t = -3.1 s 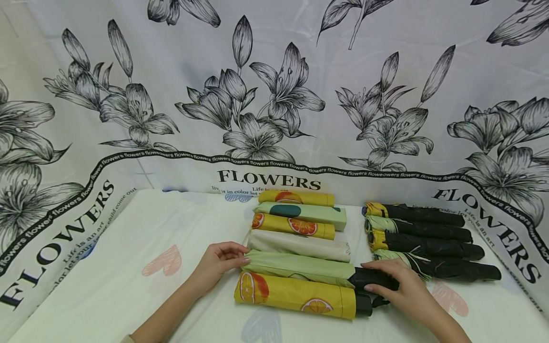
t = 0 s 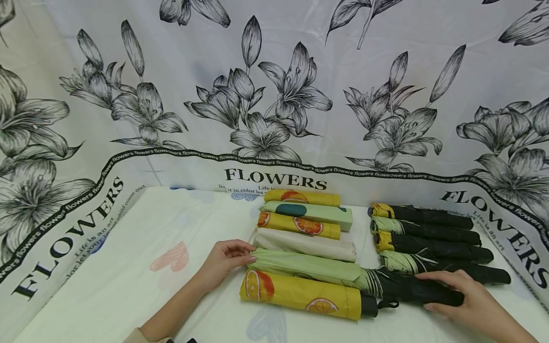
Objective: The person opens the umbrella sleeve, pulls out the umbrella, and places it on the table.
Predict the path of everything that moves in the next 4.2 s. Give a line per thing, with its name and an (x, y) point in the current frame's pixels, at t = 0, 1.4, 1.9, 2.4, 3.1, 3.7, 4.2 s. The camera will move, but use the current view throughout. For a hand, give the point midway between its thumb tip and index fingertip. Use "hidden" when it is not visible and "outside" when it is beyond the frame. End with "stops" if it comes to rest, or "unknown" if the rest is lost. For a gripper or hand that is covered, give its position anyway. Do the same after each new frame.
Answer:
black and green folded umbrella: (403, 287) (419, 291) (432, 293) (445, 295) (456, 295) (453, 291) (453, 291)
right hand: (417, 292) (401, 293) (416, 296) (430, 296) (442, 296) stops

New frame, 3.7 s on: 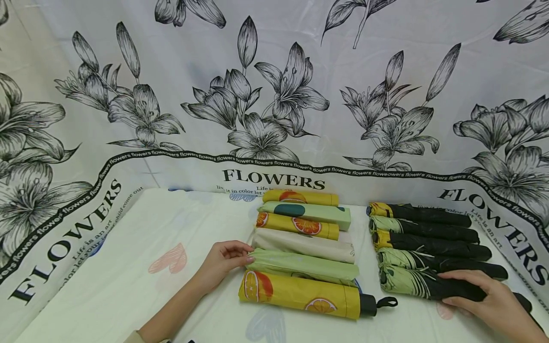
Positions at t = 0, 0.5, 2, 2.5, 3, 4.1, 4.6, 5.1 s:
left hand: (247, 258) (247, 258) (244, 278) (244, 282) (244, 282) (240, 284) stops
right hand: (439, 292) (440, 291) (376, 286) (358, 301) (354, 304) (369, 311) (376, 314) (382, 313)

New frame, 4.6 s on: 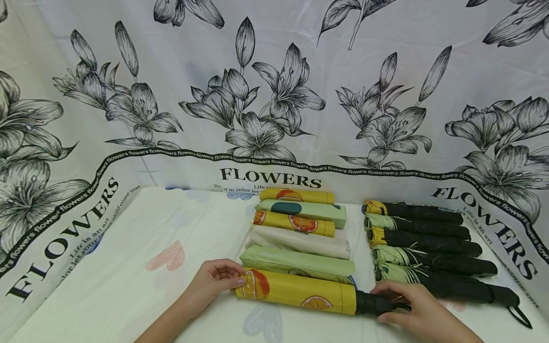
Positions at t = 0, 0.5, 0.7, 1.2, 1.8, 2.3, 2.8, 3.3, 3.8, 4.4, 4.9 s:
black and yellow folded umbrella: (366, 303) (367, 302) (367, 301) (366, 301) (366, 301) (368, 301) (368, 302) (367, 302) (369, 304) (373, 304) (377, 305)
right hand: (371, 309) (376, 307) (379, 307) (385, 308) (364, 297) (360, 305) (360, 306) (369, 308) (376, 309) (400, 310) (402, 310)

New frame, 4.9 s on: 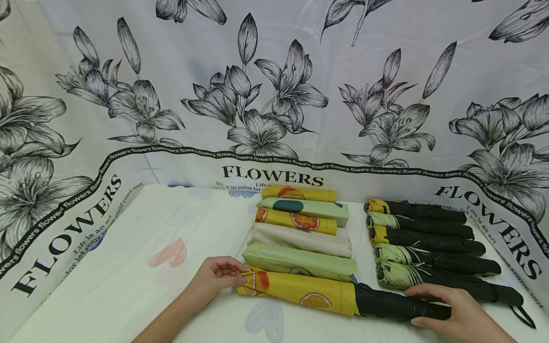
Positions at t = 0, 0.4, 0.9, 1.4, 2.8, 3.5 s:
black and yellow folded umbrella: (379, 304) (382, 304) (389, 305) (419, 310) (458, 310) (458, 311)
right hand: (404, 308) (367, 303) (371, 308) (402, 311) (446, 310) (429, 311)

